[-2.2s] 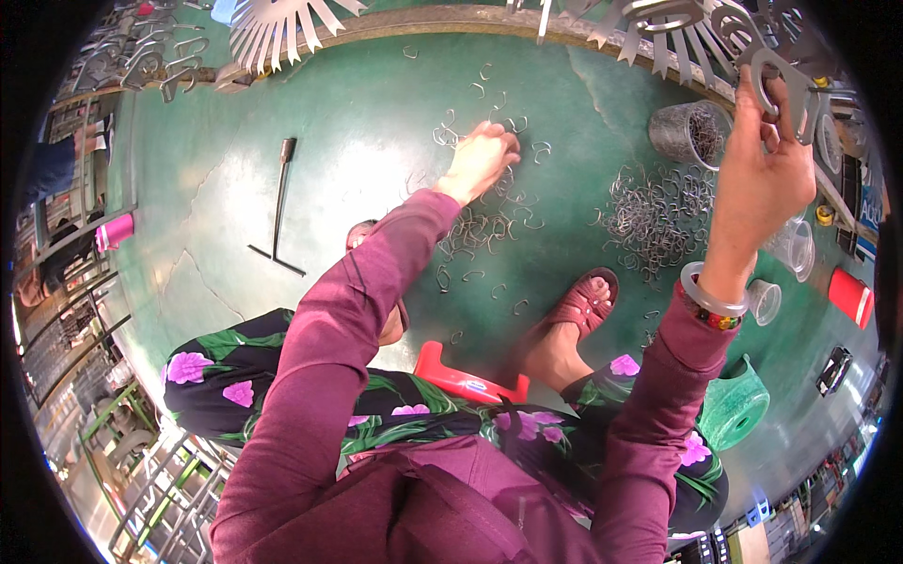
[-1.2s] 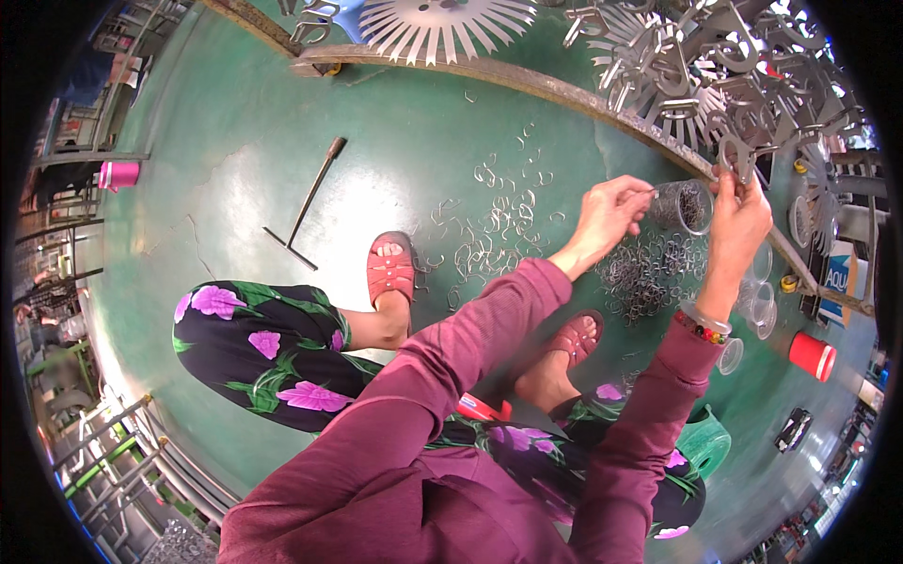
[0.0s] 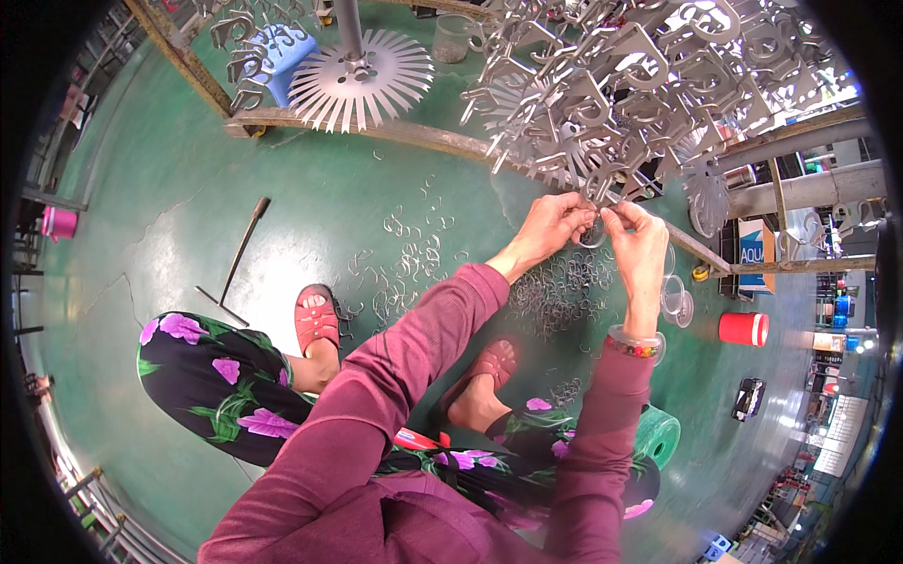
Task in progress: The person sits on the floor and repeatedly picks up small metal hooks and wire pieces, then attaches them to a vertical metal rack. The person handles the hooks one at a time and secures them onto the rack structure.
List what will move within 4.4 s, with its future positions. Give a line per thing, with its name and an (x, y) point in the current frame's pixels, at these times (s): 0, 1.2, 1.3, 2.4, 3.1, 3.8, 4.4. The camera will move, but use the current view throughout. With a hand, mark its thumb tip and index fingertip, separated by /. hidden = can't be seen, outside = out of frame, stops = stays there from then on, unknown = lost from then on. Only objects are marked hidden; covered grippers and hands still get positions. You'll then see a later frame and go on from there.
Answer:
vertical metal rack with spoked disc and hanging brackets: (621, 85) (616, 62) (616, 63) (616, 55) (615, 45) (634, 74) (659, 38)
flat metal bracket with round hole: (602, 189) (586, 147) (587, 148) (585, 159) hidden hidden hidden
left hand: (590, 212)/(590, 215) (533, 144)/(540, 147) (534, 146)/(542, 149) (533, 157)/(543, 157) (532, 164)/(534, 150) (553, 174)/(552, 155) (551, 176)/(551, 159)
right hand: (605, 211)/(611, 208) (575, 163)/(581, 157) (575, 165)/(582, 159) (571, 167)/(577, 166) (599, 193)/(609, 183) (601, 183)/(608, 182) (587, 179)/(594, 176)

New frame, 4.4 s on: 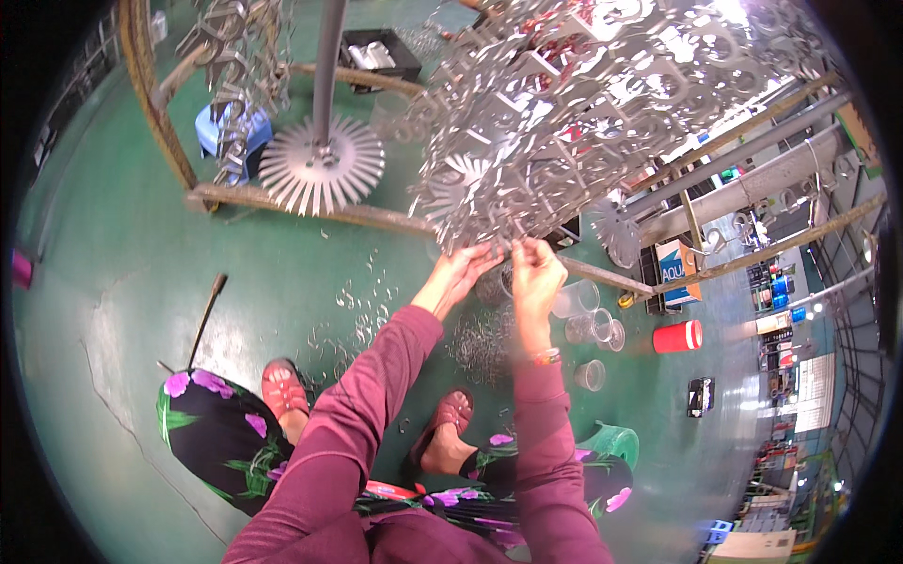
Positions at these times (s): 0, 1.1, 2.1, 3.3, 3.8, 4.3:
vertical metal rack with spoked disc and hanging brackets: (571, 120) (566, 74) (576, 14) (533, 85) (586, 105) (549, 128)
left hand: (485, 245)/(484, 229) (477, 262)/(480, 270) (634, 86)/(617, 62) (624, 44)/(589, 23) (653, 41)/(629, 20) (472, 172)/(456, 155)
right hand: (516, 245)/(521, 241) (510, 247)/(516, 240) (504, 245)/(508, 245) (490, 241)/(496, 238) (516, 230)/(523, 227) (532, 228)/(541, 224)

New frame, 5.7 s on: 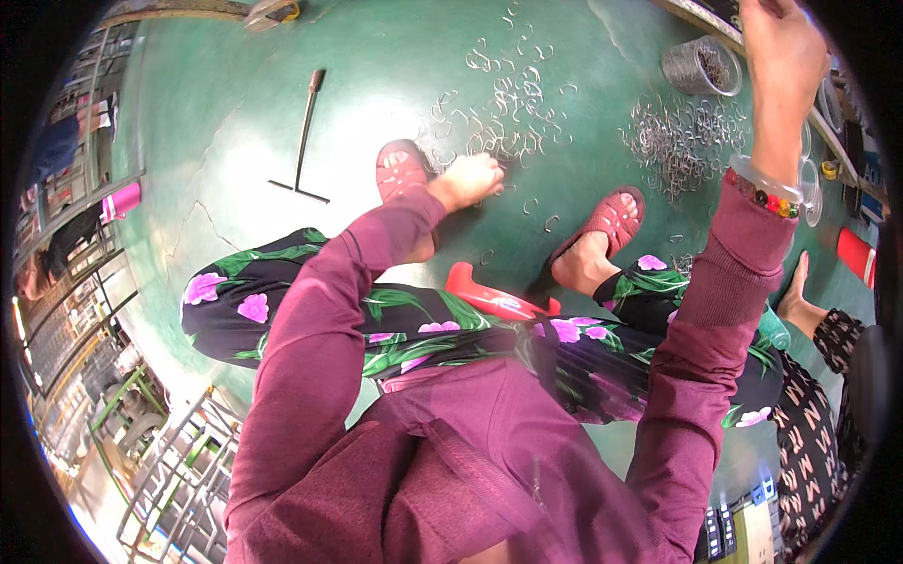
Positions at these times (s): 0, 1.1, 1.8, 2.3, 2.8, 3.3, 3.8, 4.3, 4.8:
small curved wire hook: (501, 166) (739, 13) (749, 38) hidden hidden hidden hidden hidden hidden
left hand: (499, 189)/(492, 182) (730, 15)/(728, 13) (736, 39)/(742, 41) outside (672, 23)/(674, 26) (704, 15)/(703, 23) (701, 26)/(706, 37) (602, 110)/(597, 106) (503, 182)/(500, 176)
right hand: outside (752, 13)/(758, 15) (755, 26)/(756, 36) outside outside/(734, 5) (723, 28)/(729, 25) (730, 20)/(736, 20) (736, 29)/(744, 41) (723, 23)/(741, 40)

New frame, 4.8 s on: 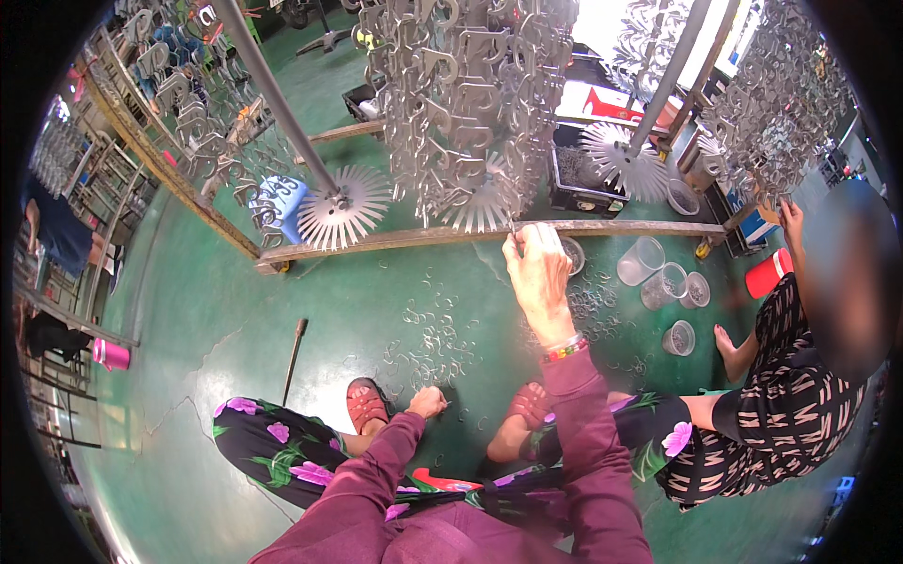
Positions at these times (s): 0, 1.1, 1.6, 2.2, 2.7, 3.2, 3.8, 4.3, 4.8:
flat metal bracket with round hole: hidden (533, 219) (507, 312) (524, 327) (510, 335) (511, 304) (536, 198) (533, 218) (541, 221)
small curved wire hook: hidden hidden hidden (435, 407) (450, 362) (506, 291) (506, 273) (529, 215) (538, 226)
left hand: (445, 406)/(443, 403) (498, 219)/(492, 214) (496, 306)/(493, 305) (427, 417)/(429, 412) (436, 365)/(440, 358) (505, 304)/(503, 296) (504, 275)/(507, 272) (524, 224)/(523, 220) (528, 240)/(524, 232)
right hand: (510, 239)/(521, 242) (536, 195)/(542, 197) (516, 314)/(515, 300) (539, 327)/(538, 317) (524, 333)/(522, 324) (519, 307)/(518, 295) (523, 198)/(540, 206) (537, 200)/(552, 203) (546, 212)/(561, 211)

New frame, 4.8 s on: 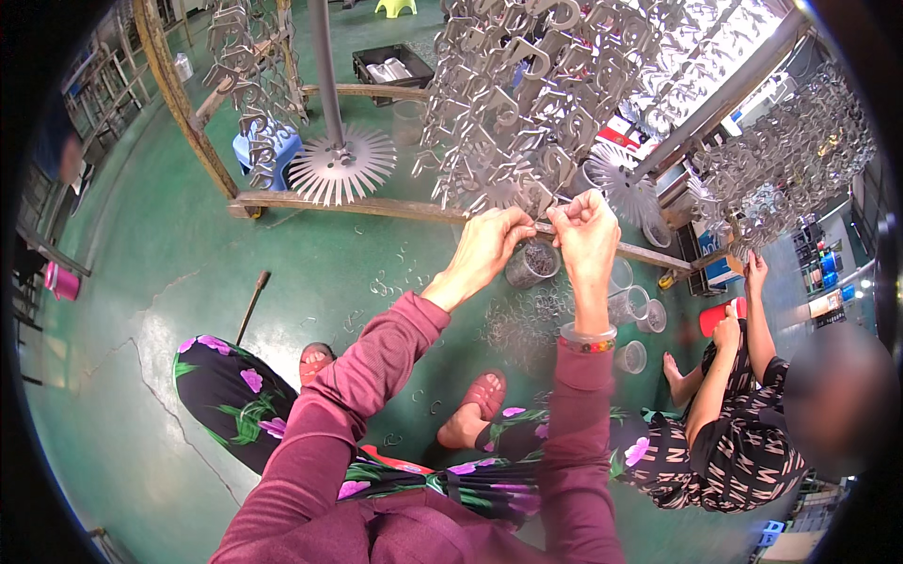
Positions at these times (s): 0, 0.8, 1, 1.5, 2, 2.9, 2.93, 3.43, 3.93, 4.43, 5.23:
flat metal bracket with round hole: (545, 219) (529, 226) (531, 221) (528, 207) (536, 199) (538, 202) (543, 198) (533, 208) (526, 217) (515, 222) (521, 200)
small curved wire hook: hidden hidden hidden hidden hidden hidden hidden (470, 265) (523, 227) (516, 236) hidden
left hand: (528, 233)/(525, 225) (531, 218)/(531, 214) (523, 226)/(525, 206) (387, 241)/(390, 229) (348, 237)/(347, 232) (374, 358)/(370, 357) (372, 357)/(369, 357) (460, 270)/(465, 263) (516, 229)/(520, 228) (513, 239)/(519, 243) (478, 209)/(491, 217)
right hand: (551, 211)/(567, 214) (529, 237)/(530, 232) (531, 230)/(537, 225) (528, 206)/(536, 204) (529, 198)/(541, 200) (529, 201)/(543, 199) (528, 201)/(542, 199) (531, 213)/(540, 215) (531, 225)/(534, 223) (520, 231)/(524, 233) (520, 208)/(525, 201)

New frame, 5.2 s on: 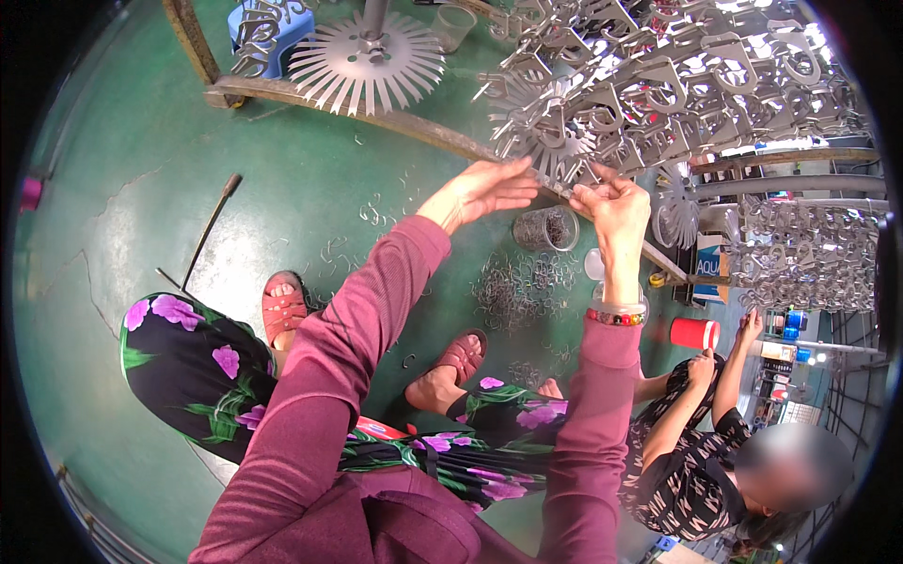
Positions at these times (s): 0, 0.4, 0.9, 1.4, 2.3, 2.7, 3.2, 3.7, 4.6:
vertical metal rack with spoked disc and hanging brackets: (656, 92) (648, 85) (652, 83) (666, 77) (687, 91) (689, 93) (707, 86) (750, 89) (792, 62)
left hand: (525, 166)/(531, 176) (531, 165)/(537, 170) (538, 176)/(542, 180) (541, 183)/(547, 185) (536, 188)/(542, 193) (532, 189)/(538, 192) (523, 189)/(522, 170) (512, 171)/(497, 142) (513, 180)/(492, 153)
right hand: (578, 187)/(585, 180) (579, 186)/(588, 176) (578, 192)/(588, 200) (591, 201)/(591, 196) (572, 197)/(582, 201) (570, 198)/(585, 190) (579, 216)/(588, 199) (630, 159)/(631, 157) (758, 144)/(750, 140)

